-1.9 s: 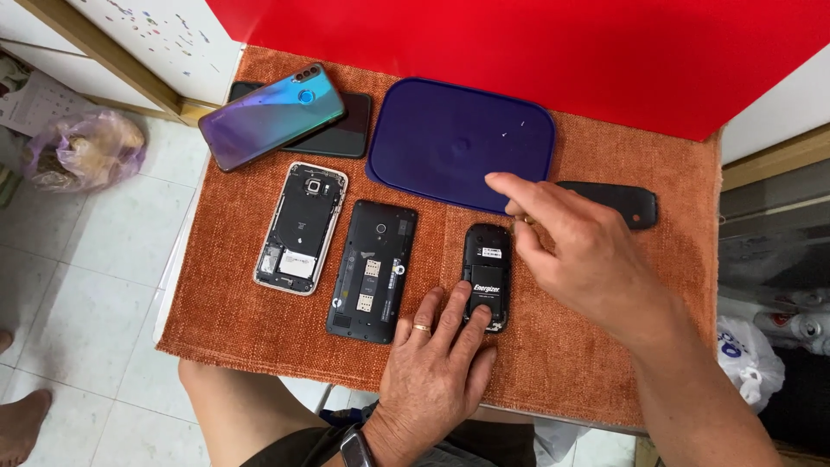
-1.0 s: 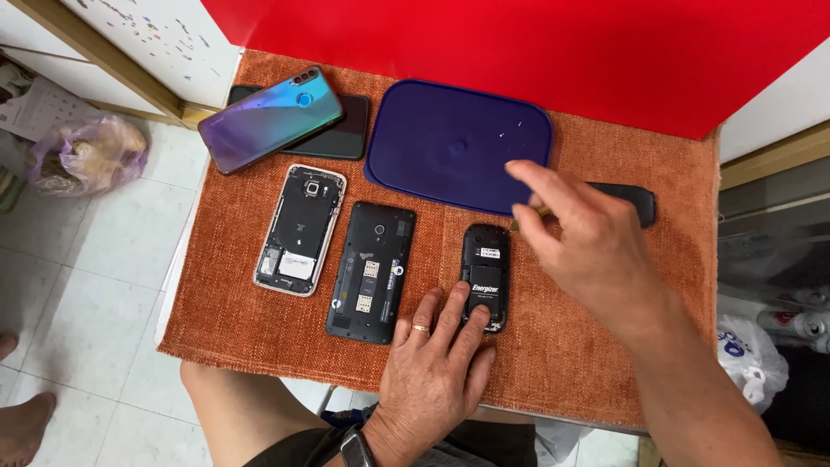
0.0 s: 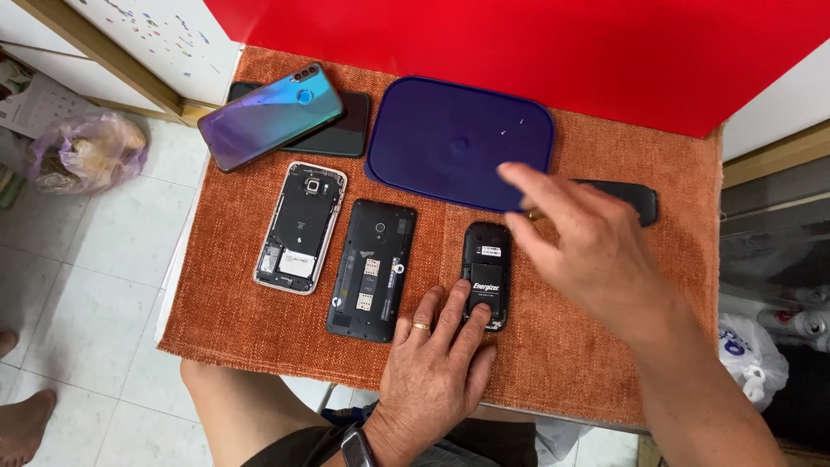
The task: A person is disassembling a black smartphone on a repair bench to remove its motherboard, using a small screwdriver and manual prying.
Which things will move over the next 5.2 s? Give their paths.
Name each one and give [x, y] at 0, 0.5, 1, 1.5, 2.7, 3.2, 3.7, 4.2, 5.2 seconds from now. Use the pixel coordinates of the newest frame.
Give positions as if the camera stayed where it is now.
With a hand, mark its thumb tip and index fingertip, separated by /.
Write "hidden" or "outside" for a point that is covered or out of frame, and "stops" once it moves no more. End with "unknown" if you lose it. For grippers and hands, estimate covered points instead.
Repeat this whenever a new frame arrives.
right hand: [512, 222]/[508, 170] [519, 198]/[526, 166] [525, 225]/[497, 179] [527, 223]/[510, 181] [522, 210]/[516, 166] [514, 228]/[504, 172] [530, 225]/[504, 177] [524, 212]/[516, 166] [537, 229]/[504, 176]

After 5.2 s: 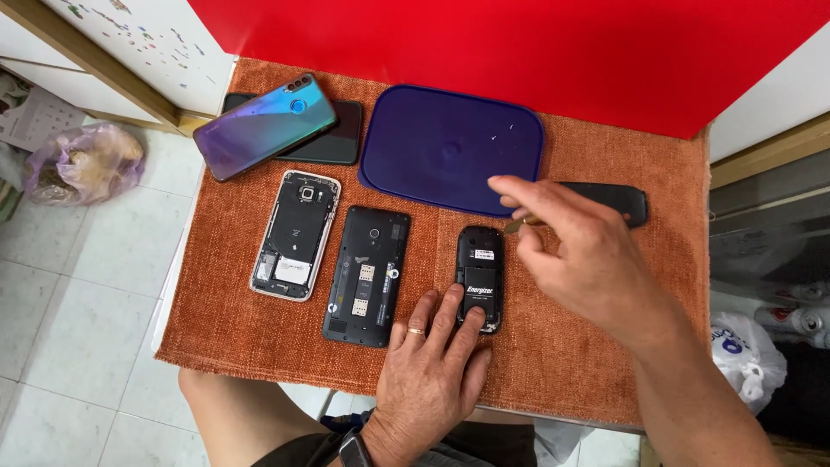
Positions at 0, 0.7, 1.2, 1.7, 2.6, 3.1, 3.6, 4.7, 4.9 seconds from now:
small gold screwdriver: [529, 222] [531, 216] [529, 221] [525, 223] [543, 213] [558, 191] [620, 166] [529, 328] [515, 330]
left hand: [488, 348]/[480, 312] [487, 349]/[479, 313] [488, 349]/[479, 313] [488, 350]/[480, 312] [483, 363]/[469, 305] [487, 236]/[474, 209] [488, 175]/[467, 194] [445, 350]/[447, 334] [442, 340]/[446, 325]
right hand: [527, 232]/[493, 180] [513, 220]/[503, 172] [524, 222]/[495, 174] [523, 227]/[498, 177] [534, 214]/[519, 167] [550, 186]/[561, 126] [614, 155]/[652, 94] [517, 312]/[526, 284] [496, 317]/[499, 293]

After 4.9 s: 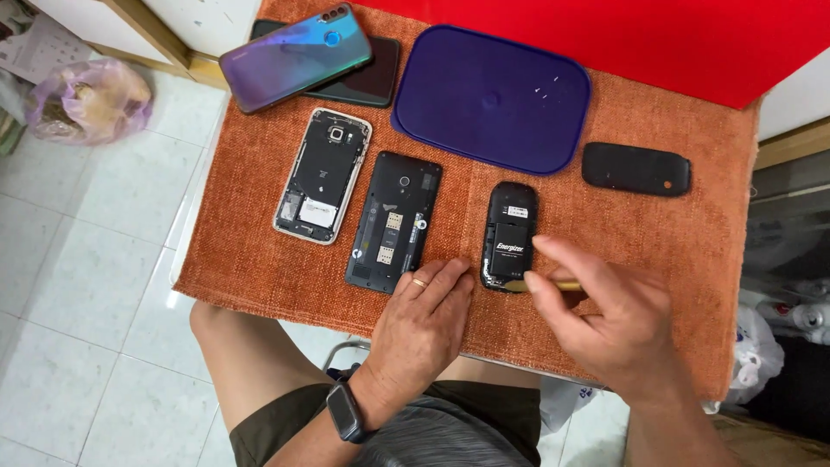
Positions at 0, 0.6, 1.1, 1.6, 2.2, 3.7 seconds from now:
small gold screwdriver: [551, 284] [535, 289] hidden hidden hidden [489, 290]
left hand: [468, 293]/[473, 279] [520, 252]/[525, 192] [508, 243]/[525, 208] [511, 248]/[530, 214] [518, 247]/[530, 216] [511, 240]/[532, 213]
right hand: [530, 271]/[539, 244] [513, 272]/[512, 254] [500, 267]/[484, 257] [487, 275]/[472, 258] [483, 279]/[478, 258] [496, 298]/[463, 264]

